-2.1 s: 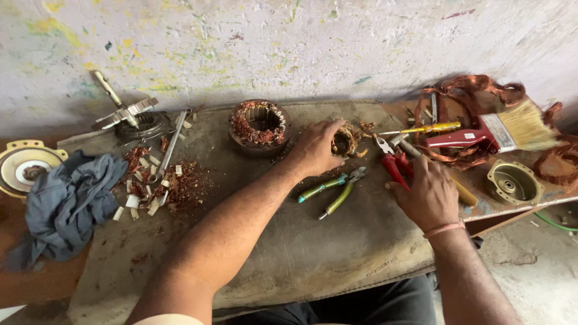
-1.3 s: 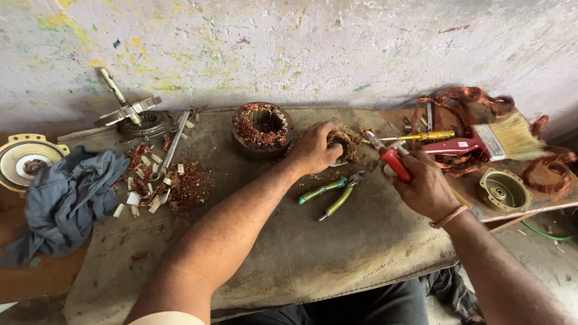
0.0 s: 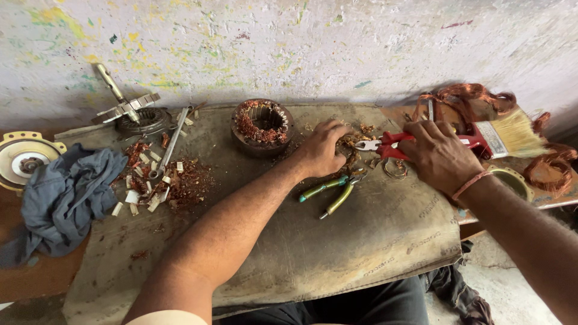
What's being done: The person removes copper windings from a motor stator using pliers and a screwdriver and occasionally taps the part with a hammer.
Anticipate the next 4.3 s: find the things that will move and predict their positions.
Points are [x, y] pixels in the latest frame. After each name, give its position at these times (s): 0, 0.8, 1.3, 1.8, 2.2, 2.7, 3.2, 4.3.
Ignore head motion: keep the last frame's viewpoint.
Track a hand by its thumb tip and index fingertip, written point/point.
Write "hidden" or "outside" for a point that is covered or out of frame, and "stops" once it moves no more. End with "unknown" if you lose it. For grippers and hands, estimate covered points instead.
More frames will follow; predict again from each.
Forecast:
red-handled pliers: [390, 146] [388, 165] [403, 170] [421, 176] stops
left hand: [337, 158]/[349, 130] [334, 155]/[350, 130] [337, 155]/[345, 118] [333, 154]/[354, 132] [333, 151]/[357, 128] [339, 151]/[357, 140] [349, 151]/[356, 139] [346, 154]/[348, 146]
right hand: [403, 159]/[402, 145] [389, 180]/[395, 158] [350, 144]/[349, 131] [375, 130]/[370, 137] [395, 133]/[393, 128] [381, 144]/[378, 138] [368, 145]/[366, 139] [369, 153]/[366, 145]

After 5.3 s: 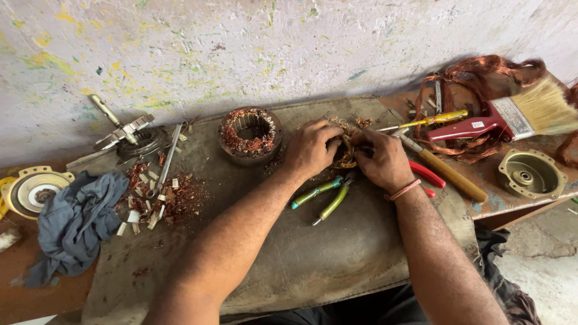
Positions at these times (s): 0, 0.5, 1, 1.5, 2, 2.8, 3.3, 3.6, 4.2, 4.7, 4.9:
small ring of burnt copper windings: [342, 150] [334, 153] [335, 155] [335, 154] [334, 154] [332, 157] [336, 156] [335, 153] [338, 147] [331, 143] [332, 143]
left hand: [339, 144]/[339, 133] [329, 134]/[327, 136] [331, 139]/[333, 139] [327, 132]/[327, 135] [323, 131]/[324, 134] [307, 113]/[309, 115] [322, 128]/[334, 99] [332, 149]/[335, 128] [326, 147]/[326, 122] [328, 144]/[325, 129] [329, 146]/[326, 127]
right hand: [359, 152]/[354, 141] [342, 153]/[349, 136] [339, 162]/[348, 137] [337, 165]/[348, 137] [339, 158]/[348, 138] [341, 157]/[349, 138] [355, 148]/[347, 134] [353, 145]/[351, 134] [343, 155]/[350, 128] [343, 155]/[348, 131] [341, 152]/[349, 137]

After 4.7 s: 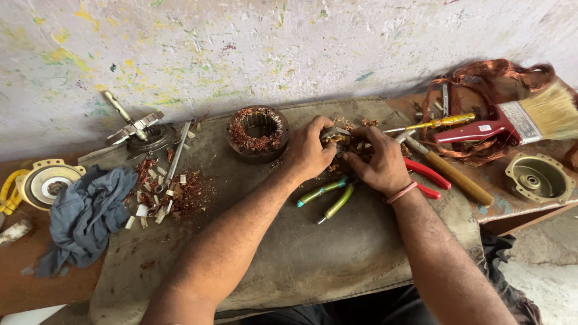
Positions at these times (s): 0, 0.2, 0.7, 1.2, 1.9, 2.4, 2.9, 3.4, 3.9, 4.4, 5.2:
red-handled pliers: [412, 172] [412, 172] [412, 172] [412, 172] [412, 172] [412, 172] [412, 172] [395, 165] [396, 164] [395, 156] [379, 149]
left hand: [333, 144]/[331, 129] [335, 146]/[331, 127] [335, 147]/[333, 127] [338, 149]/[346, 131] [341, 150]/[343, 130] [340, 145]/[340, 121] [341, 149]/[339, 128] [337, 149]/[344, 123] [339, 148]/[343, 126] [344, 151]/[343, 126] [347, 150]/[345, 126]
right hand: [348, 155]/[354, 131] [346, 152]/[354, 137] [354, 143]/[354, 137] [354, 146]/[355, 140] [354, 139]/[353, 139] [353, 137]/[352, 137] [348, 141]/[350, 138] [391, 157]/[407, 155] [406, 174]/[413, 167] [404, 177]/[403, 157] [389, 166]/[394, 147]

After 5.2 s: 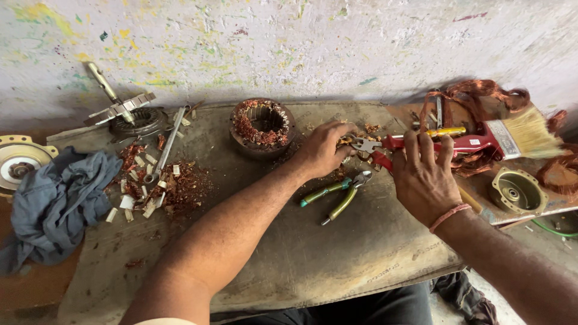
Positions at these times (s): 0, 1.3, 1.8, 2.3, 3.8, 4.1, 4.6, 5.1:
red-handled pliers: [388, 152] [384, 150] [380, 154] [387, 136] [387, 146] [387, 146] [388, 142] [381, 155]
right hand: [398, 168]/[403, 151] [390, 161]/[399, 155] [385, 166]/[396, 160] [403, 149]/[396, 133] [397, 161]/[400, 146] [398, 163]/[397, 144] [398, 156]/[404, 143] [387, 165]/[393, 150]

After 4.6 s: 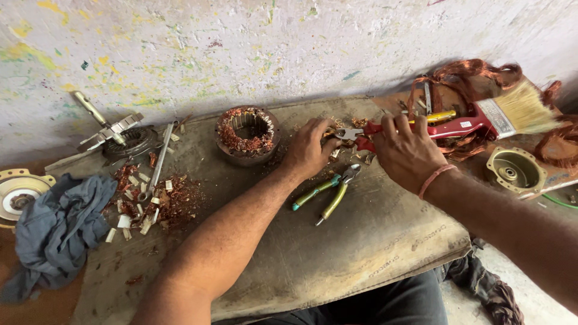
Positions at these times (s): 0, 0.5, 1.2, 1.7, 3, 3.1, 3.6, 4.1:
red-handled pliers: [371, 137] [365, 151] [362, 154] [363, 164] [369, 152] stops
right hand: [382, 150]/[387, 136] [372, 160]/[377, 145] [361, 175]/[375, 178] [363, 168]/[358, 176] [371, 166]/[377, 155] [371, 166]/[376, 153] [379, 166]/[385, 154] [378, 167]/[385, 153]

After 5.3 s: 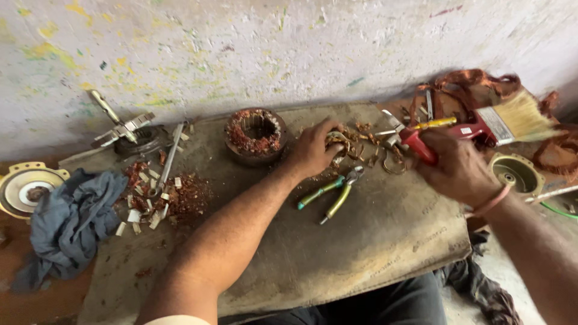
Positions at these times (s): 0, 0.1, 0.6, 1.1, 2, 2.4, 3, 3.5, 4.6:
red-handled pliers: [411, 140] [412, 135] [379, 134] [375, 133] [366, 132] [368, 134] [369, 133] [382, 137] [369, 156]
left hand: [343, 148]/[342, 124] [340, 150]/[339, 133] [343, 149]/[342, 135] [344, 148]/[341, 137] [343, 148]/[341, 139] [342, 150]/[340, 137] [342, 149]/[338, 132] [342, 150]/[335, 132] [347, 155]/[342, 134]
right hand: [407, 162]/[407, 146] [412, 153]/[414, 131] [390, 137]/[386, 119] [391, 141]/[390, 124] [382, 142]/[377, 119] [383, 138]/[378, 119] [383, 141]/[387, 131] [399, 138]/[396, 121] [373, 164]/[384, 164]

